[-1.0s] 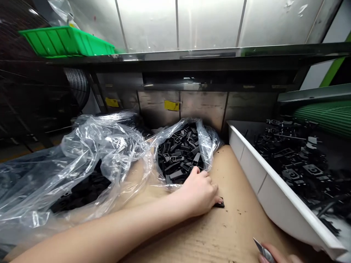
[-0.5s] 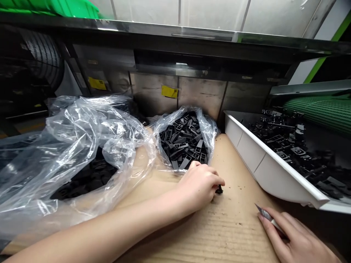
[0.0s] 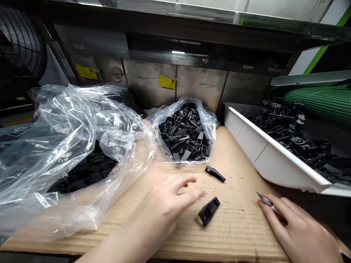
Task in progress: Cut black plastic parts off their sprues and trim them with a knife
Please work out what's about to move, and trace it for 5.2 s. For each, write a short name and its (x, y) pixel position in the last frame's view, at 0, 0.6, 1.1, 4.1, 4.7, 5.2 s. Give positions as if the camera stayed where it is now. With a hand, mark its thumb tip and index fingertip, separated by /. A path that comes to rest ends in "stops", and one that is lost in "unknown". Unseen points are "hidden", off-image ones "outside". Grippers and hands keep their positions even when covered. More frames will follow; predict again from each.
small metal trimming knife: (270, 205) (271, 205) (269, 205) (223, 221) (243, 218) (241, 222)
black plastic clip: (209, 211) (204, 209) (206, 214) (213, 223) (214, 224) (213, 217)
left hand: (191, 200)/(208, 200) (199, 213)/(198, 214) (195, 216)/(207, 214) (209, 225)/(217, 230) (208, 229)/(217, 233) (205, 217)/(216, 216)
right hand: (267, 209)/(264, 197) (269, 213)/(263, 199) (266, 214)/(264, 201) (231, 231)/(224, 227) (247, 231)/(236, 207) (254, 235)/(239, 211)

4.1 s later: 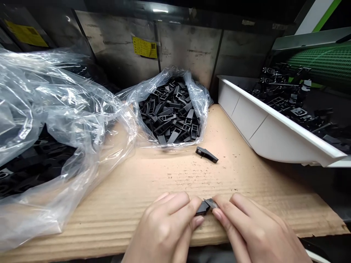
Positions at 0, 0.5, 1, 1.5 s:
small metal trimming knife: (213, 205) (235, 199) (233, 204) (218, 213)
left hand: (196, 212)/(206, 216) (195, 216)/(206, 218) (192, 204)/(204, 201) (195, 200)/(205, 202)
right hand: (221, 215)/(214, 210) (238, 214)/(227, 189) (246, 217)/(230, 193) (236, 223)/(220, 210)

